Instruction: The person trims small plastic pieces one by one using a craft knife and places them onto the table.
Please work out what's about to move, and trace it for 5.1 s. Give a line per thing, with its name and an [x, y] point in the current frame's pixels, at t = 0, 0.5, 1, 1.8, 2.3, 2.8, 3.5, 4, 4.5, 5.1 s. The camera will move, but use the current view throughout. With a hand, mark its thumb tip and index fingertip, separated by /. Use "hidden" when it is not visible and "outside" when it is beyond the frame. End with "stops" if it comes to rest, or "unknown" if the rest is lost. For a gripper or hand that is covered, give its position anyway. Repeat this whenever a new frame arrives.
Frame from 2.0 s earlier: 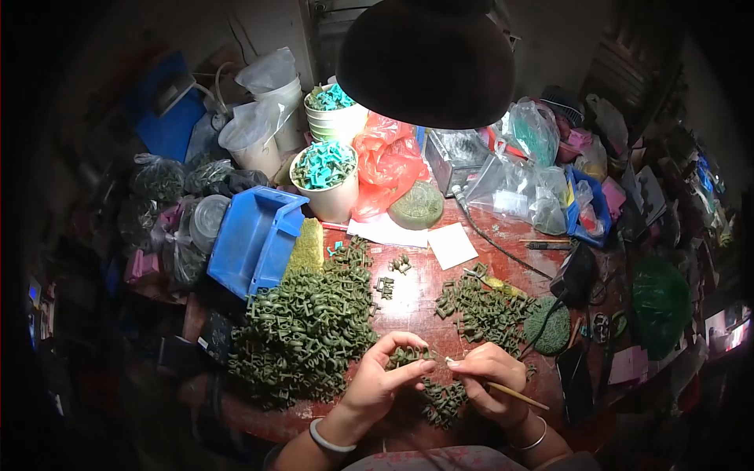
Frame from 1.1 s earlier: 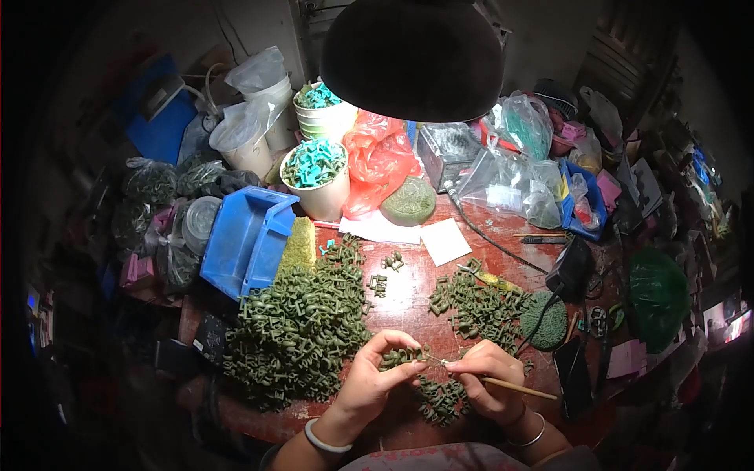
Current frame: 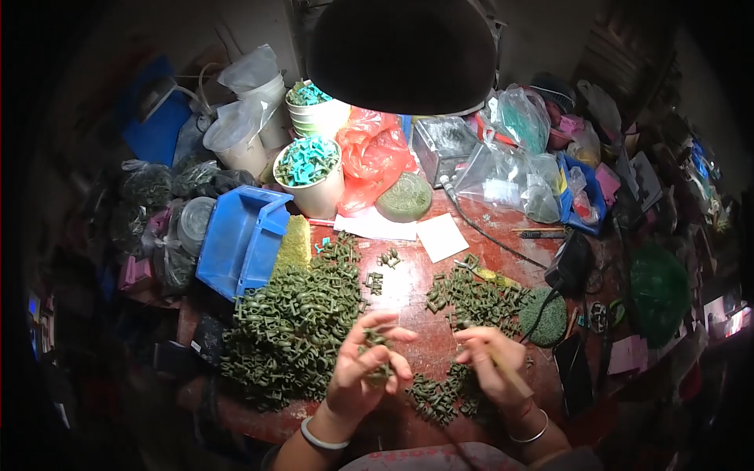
craft knife with wooden handle: [501, 366] [442, 391] [450, 387] [478, 362] [480, 362] [476, 365] [482, 364] [493, 354] [494, 370] [499, 375]
small green plastic piece: hidden hidden hidden [445, 365] [445, 365] [441, 356] [439, 354] [423, 352] [419, 350] [424, 355]
handful of green plastic pieces: [376, 353] [371, 345] [383, 351] [408, 376] [406, 374] [403, 371] [401, 364] [397, 355] stops
left hand: [377, 346]/[392, 315] [390, 337]/[388, 342] [409, 351]/[408, 348] [434, 378]/[431, 368] [434, 384]/[432, 376] [428, 371]/[429, 363] [432, 367]/[422, 336] [420, 367]/[419, 346] [416, 360]/[418, 340] [423, 365]/[421, 346]
right hand: [467, 343]/[460, 336] [429, 391]/[423, 373] [442, 390]/[435, 378] [461, 362]/[461, 345] [462, 360]/[461, 348] [459, 361]/[461, 350] [459, 360]/[461, 349] [495, 369]/[474, 355] [458, 360]/[454, 347] [457, 367]/[456, 356]

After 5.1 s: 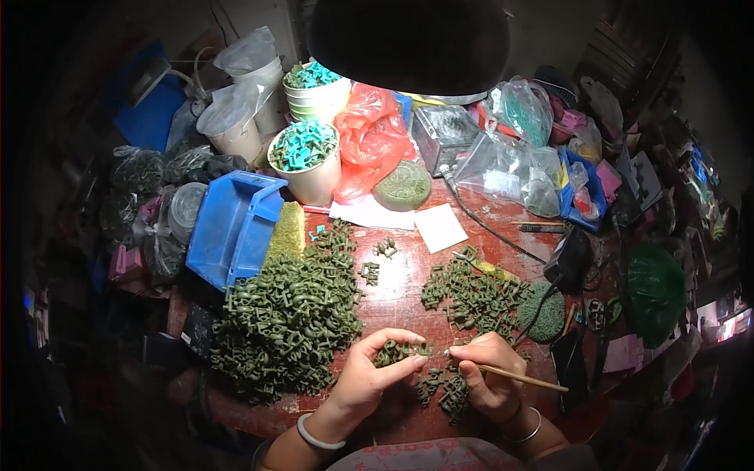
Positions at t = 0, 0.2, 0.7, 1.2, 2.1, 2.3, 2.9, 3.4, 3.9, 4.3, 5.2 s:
craft knife with wooden handle: [500, 372] [488, 377] [499, 373] [450, 388] [453, 374] [464, 366] [493, 370] [504, 361] [494, 370] [492, 373] [498, 378]
small green plastic piece: [422, 350] [423, 352] [406, 339] [388, 304] stops
small green plastic piece: hidden hidden hidden hidden hidden [437, 375] [433, 360] [413, 351] stops
handful of green plastic pieces: [392, 353] [394, 356] [378, 354] [360, 371] hidden hidden hidden hidden hidden hidden hidden
left hand: [421, 360]/[419, 341] [423, 364]/[424, 345] [407, 352]/[403, 331] [383, 344]/[384, 329] [422, 379]/[426, 355] [434, 382]/[445, 348] [427, 361]/[431, 353] [421, 361]/[421, 337] stops
right hand: [457, 364]/[456, 352] [446, 368]/[444, 353] [462, 357]/[461, 346] [431, 376]/[432, 364] [443, 370]/[443, 356] [444, 366]/[448, 347] [475, 360]/[461, 339] [467, 353]/[464, 342] [453, 363]/[452, 353] [451, 366]/[452, 353] [459, 364]/[460, 353]

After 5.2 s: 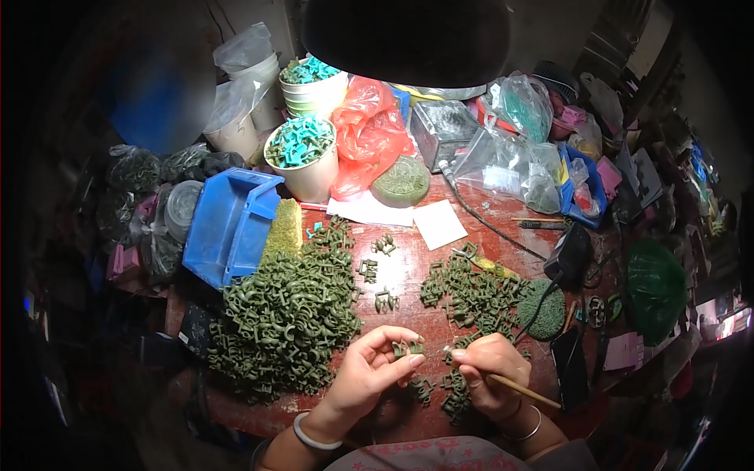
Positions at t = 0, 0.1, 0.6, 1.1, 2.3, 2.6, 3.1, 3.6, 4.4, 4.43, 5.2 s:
craft knife with wooden handle: [498, 378] [493, 376] [496, 376] [492, 374] [485, 385] [488, 381] [509, 360] [486, 366] [450, 374] [455, 371] [476, 373]
left hand: [417, 360]/[416, 338] [418, 360]/[416, 336] [415, 362]/[415, 338] [419, 363]/[422, 337] [424, 366]/[424, 343] [426, 369]/[427, 345] [396, 331]/[393, 347] [375, 364]/[379, 337] [421, 360]/[423, 340] [421, 359]/[421, 340] [429, 369]/[431, 343]
right hand: [458, 363]/[459, 352] [452, 367]/[453, 358] [452, 369]/[453, 357] [452, 367]/[453, 353] [440, 373]/[442, 361] [444, 372]/[447, 359] [474, 335]/[473, 325] [440, 353]/[433, 334] [443, 358]/[436, 339] [446, 355]/[441, 336] [445, 360]/[445, 351]

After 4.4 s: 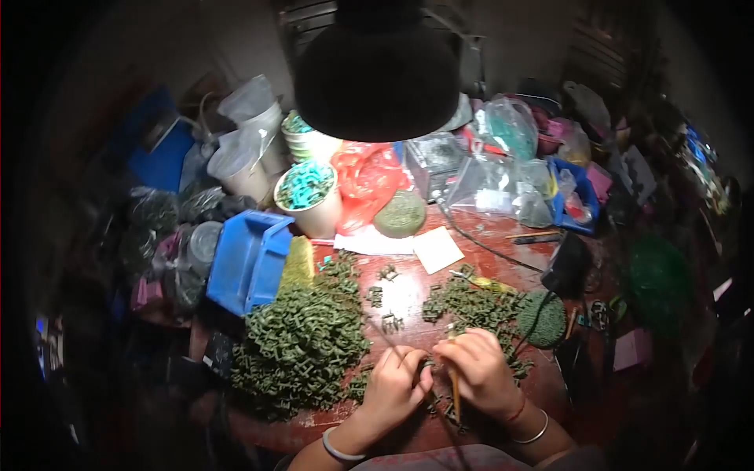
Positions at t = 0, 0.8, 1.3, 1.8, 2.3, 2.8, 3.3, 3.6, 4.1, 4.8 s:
craft knife with wooden handle: [455, 379] [472, 378] [486, 376] [482, 378] [488, 375] [503, 348] [494, 343] [493, 342] [512, 342] [480, 381]
right hand: [446, 365]/[439, 348] [443, 368]/[443, 360] [447, 374]/[443, 362] [445, 372]/[444, 361] [449, 371]/[448, 361] [469, 351]/[460, 351] [466, 349]/[453, 354] [465, 350]/[454, 355] [477, 342]/[468, 343] [438, 379]/[437, 370]

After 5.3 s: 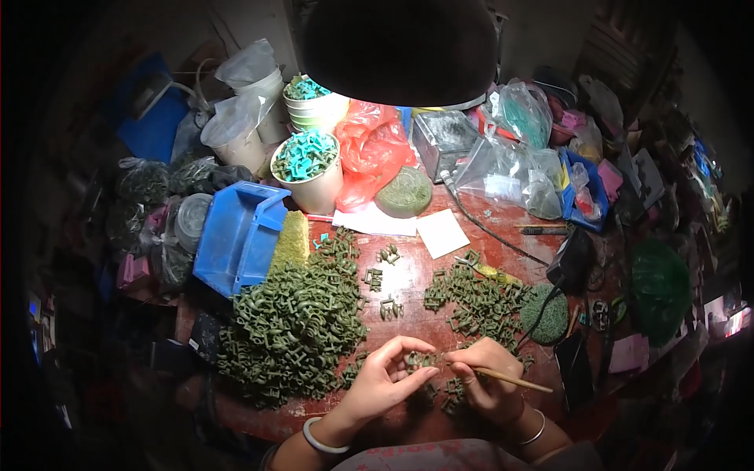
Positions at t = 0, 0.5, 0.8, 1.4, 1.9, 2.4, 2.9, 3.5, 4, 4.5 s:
craft knife with wooden handle: [492, 373] [439, 395] [434, 394] [510, 358] [504, 359] [506, 362] [510, 359] [504, 371] [498, 378] [501, 362]
small green plastic piece: [422, 360] [394, 358] hidden hidden hidden hidden hidden hidden hidden hidden
small green plastic piece: hidden hidden hidden [426, 364] [423, 360] [423, 361] [422, 359] [418, 357] stops
left hand: [433, 370]/[431, 348] [384, 336]/[390, 348] [397, 339]/[399, 344] [428, 372]/[435, 344] [426, 372]/[431, 350] [426, 372]/[430, 352] [425, 370]/[430, 348] [423, 368]/[428, 347] [419, 365]/[419, 343] [419, 364]/[421, 344]
right hand: [450, 367]/[449, 359] [416, 404]/[419, 377] [419, 399]/[414, 378] [498, 346]/[475, 331] [461, 362]/[461, 349] [466, 358]/[469, 348] [466, 357]/[470, 346] [459, 367]/[464, 354] [454, 373]/[461, 360] [461, 363]/[465, 351]

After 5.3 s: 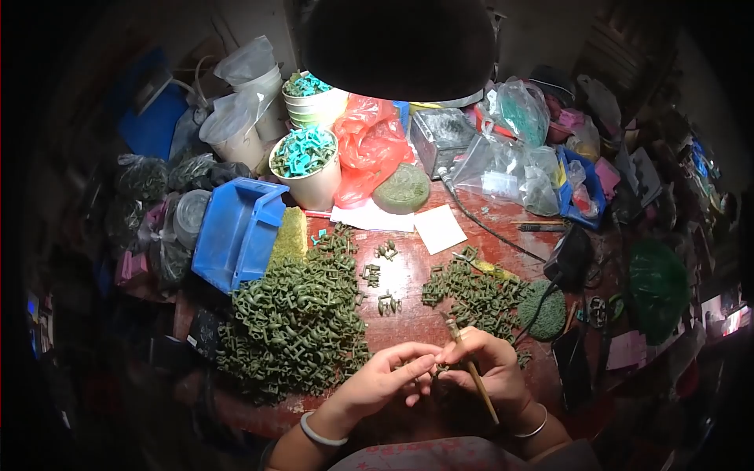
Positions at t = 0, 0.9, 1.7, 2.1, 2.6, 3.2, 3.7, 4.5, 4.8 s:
craft knife with wooden handle: [472, 369] [500, 369] [497, 369] [515, 342] [462, 345] [454, 358] [463, 357] [503, 333] [499, 357]
small green plastic piece: [437, 369] [414, 344] [413, 342] [413, 344] [390, 351] hidden hidden hidden hidden
small green plastic piece: hidden hidden hidden hidden [441, 322] [432, 347] [437, 351] [418, 350] [412, 346]
left hand: [430, 363]/[443, 353] [414, 356]/[414, 337] [410, 352]/[410, 335] [411, 353]/[415, 337] [415, 346]/[414, 344] [433, 360]/[428, 338] [419, 349]/[421, 348] [422, 364]/[426, 342] [417, 356]/[418, 336]
right hand: [442, 378]/[447, 358] [456, 363]/[454, 350] [456, 357]/[453, 346] [479, 326]/[477, 316] [452, 342]/[453, 324] [444, 350]/[445, 341] [444, 364]/[442, 341] [523, 327]/[479, 314] [463, 355]/[462, 342]

